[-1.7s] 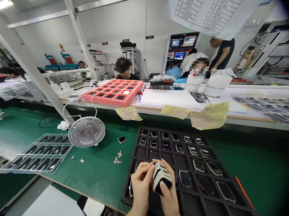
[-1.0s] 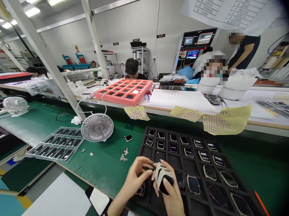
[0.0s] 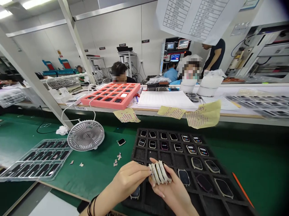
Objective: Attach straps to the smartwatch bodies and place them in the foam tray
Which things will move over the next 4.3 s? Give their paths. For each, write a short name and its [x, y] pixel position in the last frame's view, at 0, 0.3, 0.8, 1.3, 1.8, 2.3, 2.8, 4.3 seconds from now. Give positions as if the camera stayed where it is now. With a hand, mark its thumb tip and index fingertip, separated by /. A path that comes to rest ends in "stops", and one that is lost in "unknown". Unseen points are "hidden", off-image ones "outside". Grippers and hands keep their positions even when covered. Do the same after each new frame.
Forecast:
stack of silver smartwatch bodies: [159, 173] [161, 176] [153, 194] [154, 183] [156, 176] [158, 173] [161, 173] [163, 171]
left hand: [145, 176]/[156, 174] [148, 179]/[161, 182] [150, 201]/[150, 190] [119, 158]/[118, 159] [126, 157]/[130, 152] [151, 166]/[154, 160] [150, 173]/[157, 165] [155, 167]/[154, 166]
right hand: [163, 163]/[150, 159] [161, 167]/[150, 163] [150, 186]/[141, 182] [153, 174]/[144, 166] [157, 167]/[151, 155] [158, 173]/[160, 156] [160, 171]/[166, 156] [164, 169]/[163, 154]

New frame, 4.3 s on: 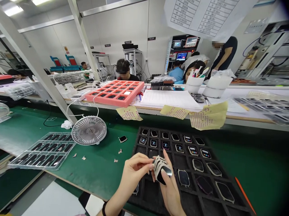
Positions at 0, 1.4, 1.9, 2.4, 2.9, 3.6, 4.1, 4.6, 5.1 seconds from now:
stack of silver smartwatch bodies: [162, 170] hidden [180, 150] [180, 155] [187, 152] [185, 155] stops
left hand: [154, 165]/[154, 164] [174, 171]/[181, 164] [174, 154]/[183, 146] [184, 163]/[184, 149] [172, 149]/[166, 140] [139, 137]/[145, 132] [133, 142]/[144, 139] [144, 140]/[153, 137] [146, 143]/[155, 142]

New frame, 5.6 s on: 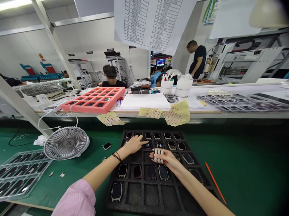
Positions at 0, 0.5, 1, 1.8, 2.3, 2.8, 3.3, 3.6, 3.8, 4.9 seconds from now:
stack of silver smartwatch bodies: [158, 156] [158, 157] [157, 159] [157, 159] [155, 159] [152, 156] hidden hidden hidden hidden
left hand: [141, 144]/[149, 141] [143, 143]/[151, 141] [155, 144]/[161, 142] [129, 149]/[135, 141] [144, 163]/[148, 147] [152, 162]/[155, 149] [140, 161]/[143, 149] [129, 153]/[130, 147] [128, 153]/[127, 149] [106, 158]/[108, 157]
right hand: [155, 155]/[153, 150] [154, 157]/[152, 152] [153, 160]/[150, 154] [154, 160]/[151, 154] [152, 161]/[149, 154] [160, 147]/[154, 149] [157, 152]/[155, 152] [180, 151]/[181, 153] [185, 156]/[187, 156] [169, 155]/[171, 155]

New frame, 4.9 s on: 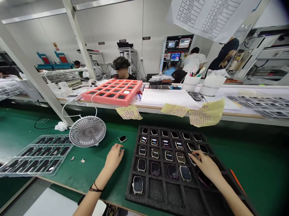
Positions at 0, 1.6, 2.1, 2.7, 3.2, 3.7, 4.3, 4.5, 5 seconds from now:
pair of silver smartwatch bodies: hidden [166, 163] [166, 162] [167, 163] [160, 165] [165, 160] [170, 162] [172, 163] [175, 162]
left hand: [124, 150]/[126, 149] [158, 156]/[159, 154] [158, 156]/[159, 154] [157, 156]/[160, 155] [150, 155]/[151, 152] [121, 152]/[124, 153] [163, 157]/[164, 156] [166, 159]/[168, 159] [167, 170]/[171, 161]
right hand: [190, 155]/[192, 155] [164, 160]/[164, 156] [165, 161]/[165, 156] [167, 161]/[165, 156] [160, 160]/[157, 157] [166, 152]/[162, 153] [170, 158]/[168, 156] [171, 159]/[170, 156] [177, 160]/[175, 157]

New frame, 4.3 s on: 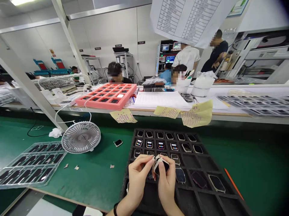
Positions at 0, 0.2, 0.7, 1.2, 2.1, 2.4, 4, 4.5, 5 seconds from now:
pair of silver smartwatch bodies: [161, 165] [163, 166] [166, 165] [164, 161] [164, 180] [165, 182] [169, 182] [169, 182] [179, 179]
left hand: [153, 160]/[155, 159] [157, 162]/[159, 162] [158, 173]/[163, 164] [159, 172]/[161, 152] [155, 185]/[168, 170] [156, 186]/[171, 172] unknown
right hand: [160, 161]/[160, 159] [162, 162]/[162, 159] [168, 162]/[167, 159] [161, 157]/[166, 148] [164, 183]/[158, 171] [164, 184]/[160, 171] [169, 185]/[163, 174] [169, 186]/[163, 174] [180, 183]/[172, 171]

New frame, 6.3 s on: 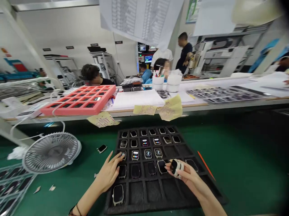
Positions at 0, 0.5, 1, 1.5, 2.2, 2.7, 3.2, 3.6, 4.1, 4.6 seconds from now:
pair of silver smartwatch bodies: [177, 169] [178, 170] [180, 170] [185, 171] [189, 172] [183, 164] [180, 153] [180, 146] hidden hidden
orange stick tool: [206, 166] [206, 166] [206, 166] [206, 166] [206, 166] [206, 166] [206, 166] [206, 166] [208, 164] [217, 175]
left hand: [118, 167]/[125, 159] [122, 163]/[127, 155] [132, 158]/[138, 150] [146, 164]/[152, 155] [156, 158]/[161, 151] [169, 171]/[170, 152] [175, 158]/[177, 146] [172, 153]/[172, 147] [176, 151]/[174, 148] [172, 150]/[173, 149]
right hand: [177, 168]/[171, 161] [179, 168]/[172, 161] [182, 169]/[174, 162] [187, 170]/[178, 163] [191, 172]/[182, 164] [183, 165]/[176, 159] [183, 146]/[175, 149] [179, 143]/[176, 141] [212, 171]/[204, 166] [219, 182]/[210, 178]

